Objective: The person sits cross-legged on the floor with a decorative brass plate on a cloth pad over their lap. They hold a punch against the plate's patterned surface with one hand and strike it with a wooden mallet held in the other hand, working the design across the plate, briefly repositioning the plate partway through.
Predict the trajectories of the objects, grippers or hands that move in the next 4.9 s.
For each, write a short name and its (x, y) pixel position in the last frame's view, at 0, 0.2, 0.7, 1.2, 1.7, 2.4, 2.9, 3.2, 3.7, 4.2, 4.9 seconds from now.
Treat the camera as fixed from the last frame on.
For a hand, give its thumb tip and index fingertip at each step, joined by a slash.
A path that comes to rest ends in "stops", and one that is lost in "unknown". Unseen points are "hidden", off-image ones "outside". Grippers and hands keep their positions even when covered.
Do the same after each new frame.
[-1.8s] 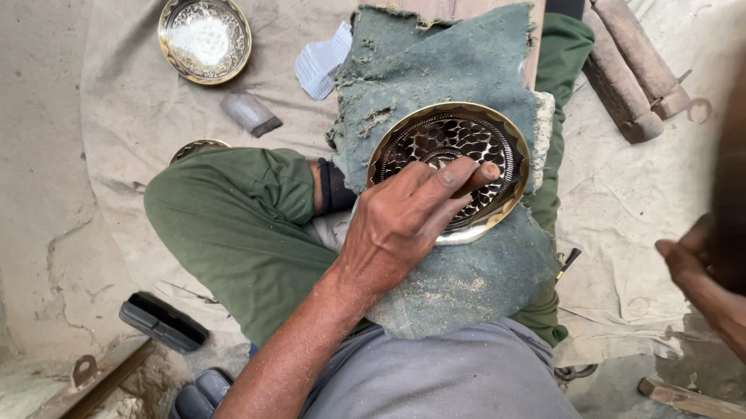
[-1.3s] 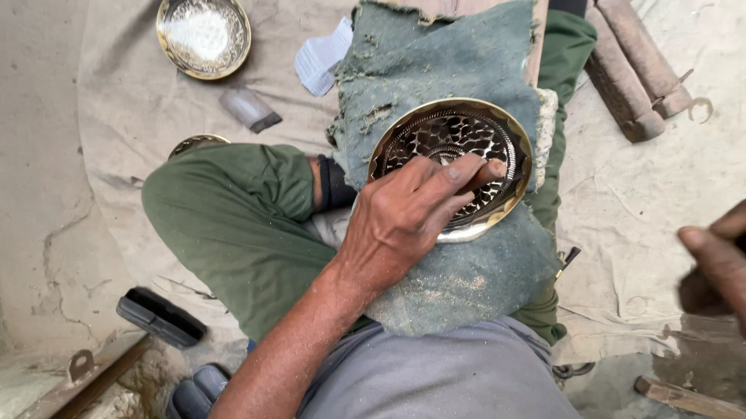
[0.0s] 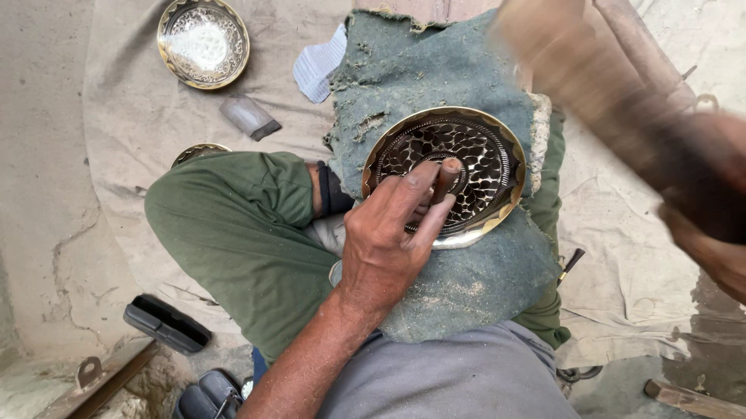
small metal punch: (444, 180) (447, 183) (448, 182) (452, 183) (453, 185) (456, 184) (448, 180) (452, 179) (462, 186) (471, 184) (454, 187)
wooden mallet: (624, 116) (625, 123) (631, 112) (626, 143) (616, 164) (652, 142) (633, 160) (719, 233) (625, 175) (641, 171) (739, 206)
left hand: (448, 202)/(438, 164) (448, 203)/(436, 167) (448, 204)/(439, 164) (448, 206)/(441, 161) (451, 208)/(447, 163) (450, 207)/(450, 162) (450, 204)/(451, 162) (456, 206)/(452, 157) (460, 210)/(464, 167) (458, 207)/(463, 163) (450, 209)/(454, 164)
right hand: (647, 211)/(642, 166) (655, 213)/(641, 166) (659, 216)/(649, 167) (652, 225)/(660, 194) (645, 239)/(652, 221) (661, 243)/(666, 212) (662, 225)/(693, 165) (655, 237)/(679, 213) (642, 233)/(649, 188) (642, 229)/(643, 183) (663, 241)/(685, 236)

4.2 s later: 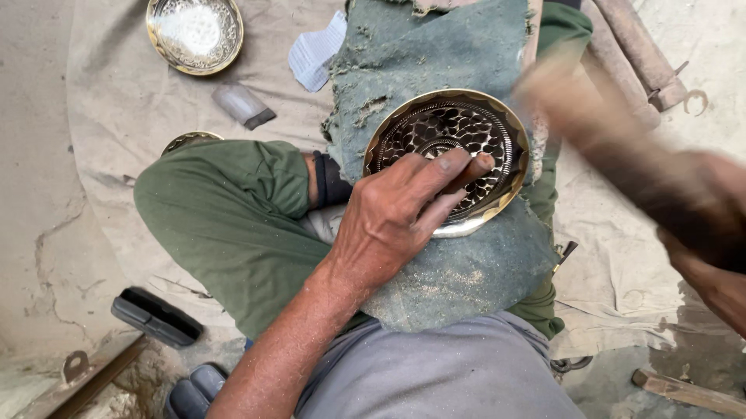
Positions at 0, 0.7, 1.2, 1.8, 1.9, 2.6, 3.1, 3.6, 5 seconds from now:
small metal punch: (470, 173) (453, 176) (455, 167) (466, 165) (466, 166) (476, 173) (480, 174) (480, 174) (486, 171)
wooden mallet: (635, 163) (727, 199) (702, 124) (723, 229) (719, 165) (623, 196) (642, 178) (602, 207) (667, 174)
left hand: (456, 197)/(463, 152) (449, 198)/(454, 152) (448, 193)/(449, 144) (461, 190)/(469, 144) (458, 191)/(468, 147) (457, 195)/(476, 147) (462, 194)/(483, 151) stops
right hand: (635, 220)/(637, 175) (653, 233)/(674, 228) (649, 233)/(658, 213) (653, 220)/(678, 227) (637, 242)/(660, 229) (610, 254)/(630, 186) (616, 253)/(634, 190) (623, 251)/(632, 191) (628, 244)/(649, 188)

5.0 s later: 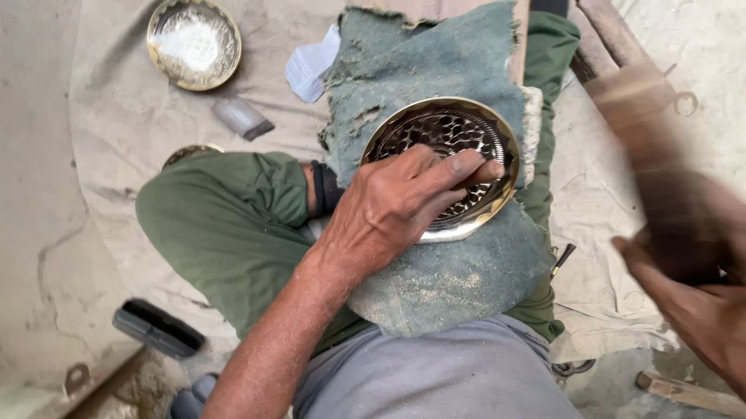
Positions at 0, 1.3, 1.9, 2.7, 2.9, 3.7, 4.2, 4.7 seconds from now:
small metal punch: (480, 176) (359, 226) (482, 189) (505, 203) (498, 199) (497, 196) stops
wooden mallet: (659, 175) (648, 315) (666, 272) (672, 222) (619, 227) (612, 213) (642, 202) (662, 182)
left hand: (459, 194)/(477, 153) (377, 240)/(360, 212) (469, 220)/(486, 167) (478, 216)/(507, 184) (478, 219)/(505, 181) (477, 222)/(501, 176) (472, 219)/(495, 175) (473, 217)/(505, 172)
right hand: (623, 245)/(642, 188) (561, 297)/(588, 290) (603, 274)/(635, 247) (697, 241)/(677, 230) (702, 234)/(682, 221) (643, 260)/(644, 229) (647, 270)/(645, 224) (654, 236)/(665, 213)

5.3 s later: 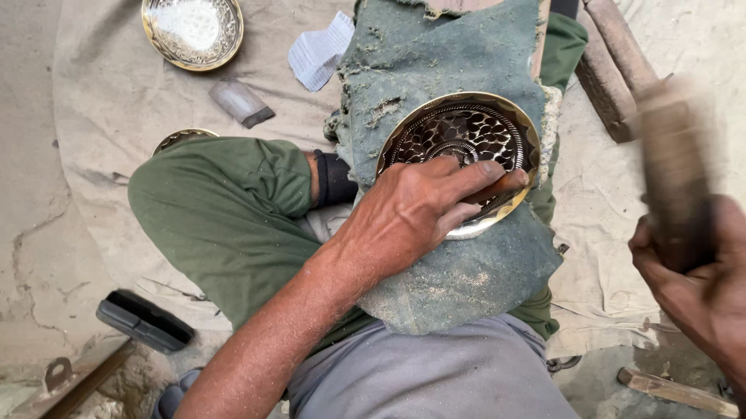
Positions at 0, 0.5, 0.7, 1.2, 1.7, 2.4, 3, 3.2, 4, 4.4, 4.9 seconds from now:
small metal punch: (502, 186) (501, 186) (503, 186) (503, 191) (509, 186) (493, 174) (505, 180) (501, 179) (502, 181) stops
wooden mallet: (676, 175) (604, 206) (627, 208) (615, 214) (691, 238) (648, 183) (733, 159) (643, 193) (707, 170) (653, 190) (714, 184)
left hand: (477, 213)/(503, 168) (476, 210)/(500, 167) (476, 211)/(501, 170) (476, 207)/(512, 177) (487, 211)/(513, 172) (480, 205)/(491, 152) (481, 207)/(500, 159) (483, 208)/(505, 159) stops
right hand: (660, 262)/(648, 220) (631, 261)/(622, 216) (633, 272)/(627, 225) (626, 266)/(643, 238) (603, 265)/(624, 252) (646, 249)/(664, 229) (654, 296)/(637, 251) (647, 294)/(636, 243) (724, 255)/(663, 245) (653, 261)/(663, 215) (629, 272)/(642, 216)

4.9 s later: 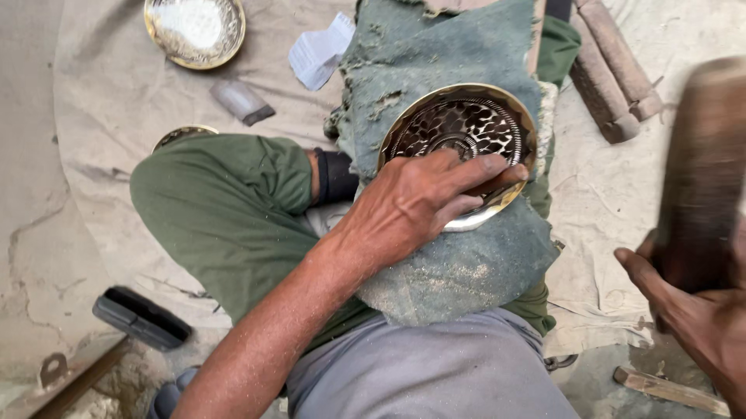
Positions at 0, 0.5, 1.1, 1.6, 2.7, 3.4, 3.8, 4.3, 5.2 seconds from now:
small metal punch: (501, 180) (501, 186) (463, 163) (463, 171) (457, 169) (475, 166) (483, 172) (487, 172) (493, 171)
wooden mallet: (703, 180) (610, 222) (691, 256) (627, 129) (660, 209) (688, 232) (642, 178) (599, 206) (632, 183)
left hand: (477, 206)/(503, 159) (477, 211)/(506, 166) (457, 195)/(459, 147) (452, 198)/(456, 152) (453, 196)/(450, 146) (466, 196)/(480, 145) (466, 197)/(482, 146) (467, 199)/(486, 151) (470, 196)/(493, 151)
right hand: (622, 268)/(634, 213) (616, 275)/(628, 232) (633, 259)/(657, 232) (636, 201)/(639, 175) (597, 241)/(638, 189) (613, 266)/(637, 259) (605, 256)/(628, 202) (613, 254)/(625, 182) (602, 255)/(624, 203)

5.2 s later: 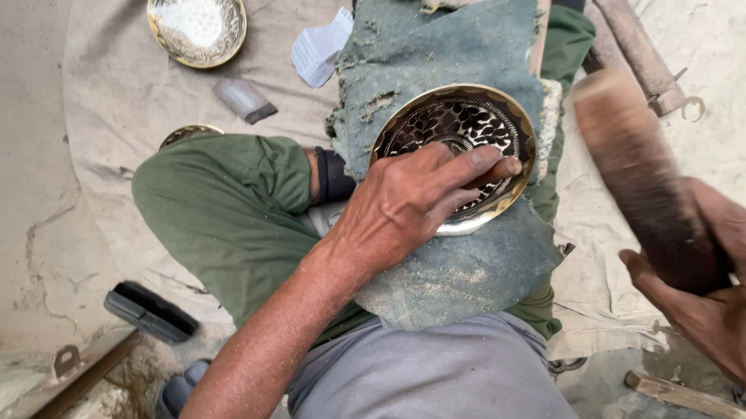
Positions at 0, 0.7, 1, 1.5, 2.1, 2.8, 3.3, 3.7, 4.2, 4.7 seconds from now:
wooden mallet: (647, 184) (642, 198) (642, 189) (683, 163) (655, 182) (617, 210) (653, 194) (669, 186) (615, 204) (706, 172)
right hand: (613, 259)/(637, 205) (631, 258)/(654, 203) (626, 256)/(648, 205) (629, 258)/(650, 215) (629, 254)/(648, 216) (637, 266)/(643, 209) (630, 262)/(646, 203) (626, 262)/(638, 213) (623, 267)/(625, 217) (626, 267)/(626, 214)

